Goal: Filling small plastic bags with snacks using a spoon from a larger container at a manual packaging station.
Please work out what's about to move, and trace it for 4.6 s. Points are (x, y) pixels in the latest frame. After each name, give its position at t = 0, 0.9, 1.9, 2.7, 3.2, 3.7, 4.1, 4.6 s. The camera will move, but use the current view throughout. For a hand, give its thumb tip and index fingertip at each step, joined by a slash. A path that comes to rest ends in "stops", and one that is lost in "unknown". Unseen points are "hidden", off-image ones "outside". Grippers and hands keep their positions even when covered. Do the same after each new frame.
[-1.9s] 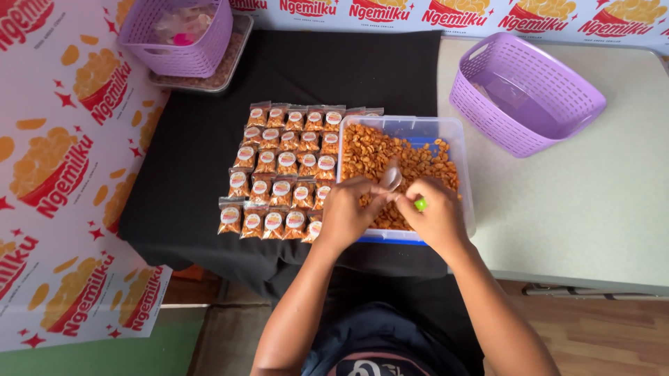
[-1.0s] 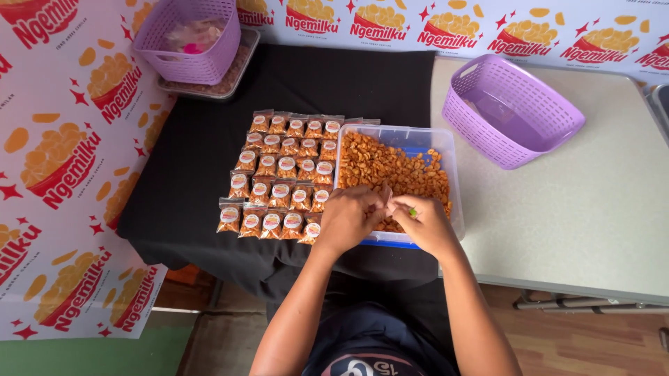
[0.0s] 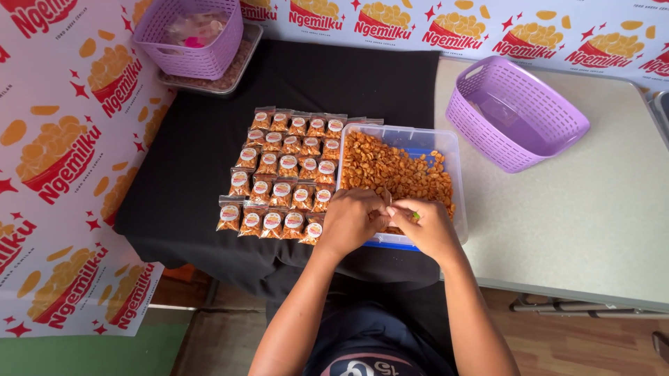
left hand: (386, 221)/(382, 216) (386, 213)/(388, 207) (386, 216)/(379, 218) (395, 225)/(380, 210) (386, 219)/(385, 214) (382, 214)/(382, 213) (379, 211)/(377, 212) (381, 206)/(377, 208)
right hand: (392, 212)/(386, 208) (397, 207)/(393, 211) (394, 209)/(389, 203) (400, 210)/(393, 214) (398, 210)/(391, 216) (398, 211)/(397, 219) (398, 209)/(399, 215) (402, 206)/(405, 212)

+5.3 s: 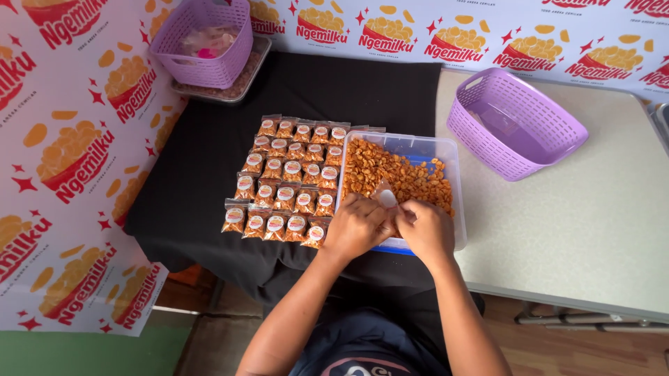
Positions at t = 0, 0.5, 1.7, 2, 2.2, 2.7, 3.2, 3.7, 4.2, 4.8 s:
small clear plastic bag with round label: (386, 198) (395, 196) (387, 213) (385, 214) (385, 214) (384, 213) (385, 209) (385, 205) stops
left hand: (387, 212)/(380, 219) (394, 227)/(397, 195) (392, 227)/(401, 198) (392, 231)/(401, 201) (390, 231)/(398, 204) (393, 232)/(401, 202) (392, 226)/(396, 195) (394, 223)/(395, 190) stops
right hand: (395, 210)/(399, 214) (402, 209)/(402, 210) (401, 210)/(399, 219) (398, 209)/(400, 222) (399, 214)/(399, 215) (397, 212)/(398, 217) (435, 231)/(438, 228) stops

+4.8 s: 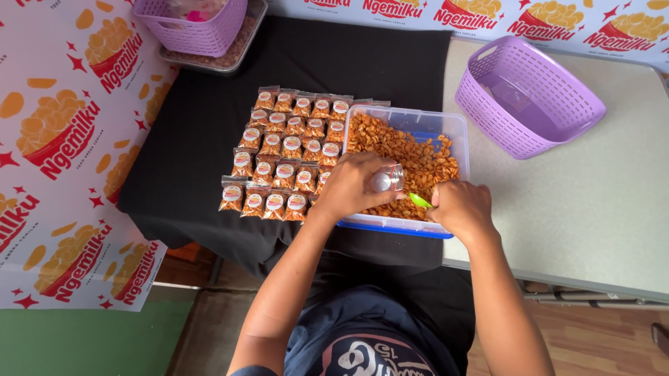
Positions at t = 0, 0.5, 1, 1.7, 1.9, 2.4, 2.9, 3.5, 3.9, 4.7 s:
green plastic measuring spoon: (422, 203) (427, 194) (430, 200) (439, 163) (438, 152) (417, 162) (401, 186) (399, 188) (401, 188) (396, 196)
right hand: (433, 212)/(436, 209) (438, 194)/(437, 193) (449, 203)/(446, 193) (447, 160)/(454, 146) (446, 143)/(452, 130) (435, 141)/(432, 137) (409, 167)/(404, 166) (405, 174)/(402, 172) (408, 173)/(404, 172) (405, 177)/(402, 178)

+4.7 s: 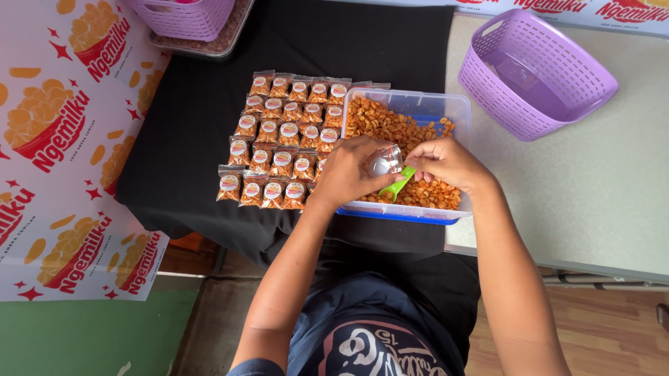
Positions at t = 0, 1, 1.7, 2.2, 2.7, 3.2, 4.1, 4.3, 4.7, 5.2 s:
small clear plastic bag with round label: (385, 162) (385, 161) (384, 163) (383, 164) (378, 163) (383, 155) (381, 154) (380, 152) (376, 150) (376, 149)
green plastic measuring spoon: (399, 182) (402, 178) (431, 138) (415, 151) (387, 161) (390, 157) (435, 138) (441, 135) (418, 155) (417, 156)
left hand: (401, 180)/(393, 146) (401, 179)/(392, 145) (402, 179)/(393, 146) (403, 179)/(393, 146) (402, 174)/(395, 145) (401, 175)/(391, 137) (399, 174)/(389, 134) (399, 173)/(388, 131) (399, 165)/(386, 127) (396, 164)/(381, 133)
right hand: (408, 162)/(405, 163) (415, 154)/(411, 156) (460, 118)/(457, 118) (441, 131)/(438, 130) (404, 152)/(395, 151) (413, 152)/(400, 153) (475, 132)/(473, 132) (477, 131)/(475, 126) (432, 140)/(425, 141) (434, 142)/(428, 142)

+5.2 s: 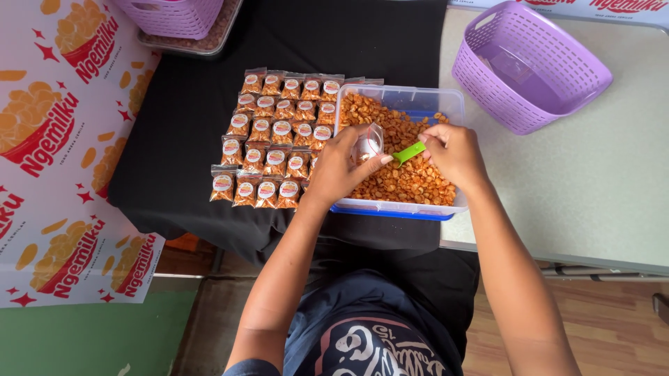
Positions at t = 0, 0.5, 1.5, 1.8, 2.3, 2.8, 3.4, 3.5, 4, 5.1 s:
green plastic measuring spoon: (410, 153) (409, 151) (410, 150) (414, 142) (408, 135) (374, 149) (372, 150) (369, 154) (382, 147) (413, 143)
right hand: (426, 138)/(421, 138) (429, 133)/(424, 132) (430, 134)/(426, 134) (443, 126)/(439, 124) (443, 117)/(440, 116) (394, 143)/(382, 140) (395, 148)/(384, 148) (392, 150)/(381, 149) (408, 145)/(399, 143) (430, 133)/(426, 131)

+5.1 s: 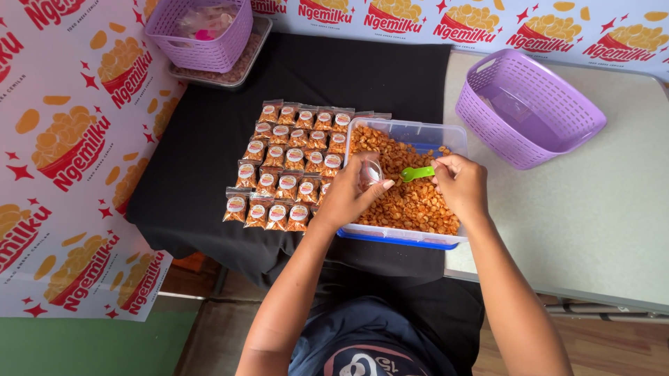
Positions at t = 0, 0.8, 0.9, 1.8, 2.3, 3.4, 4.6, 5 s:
green plastic measuring spoon: (419, 173) (417, 177) (414, 174) (410, 180) (413, 175) (397, 173) (377, 166) (381, 159)
left hand: (388, 186)/(373, 157) (393, 193)/(387, 160) (393, 192)/(387, 160) (396, 193)/(388, 159) (395, 193)/(383, 159) (396, 197)/(385, 162) (392, 192)/(381, 163) (385, 188)/(380, 150)
right hand: (435, 164)/(431, 163) (434, 169)/(428, 168) (429, 170)/(424, 169) (426, 174)/(423, 172) (434, 167)/(432, 166) (419, 166)/(418, 165) (381, 151)/(382, 145) (392, 143)/(391, 140)

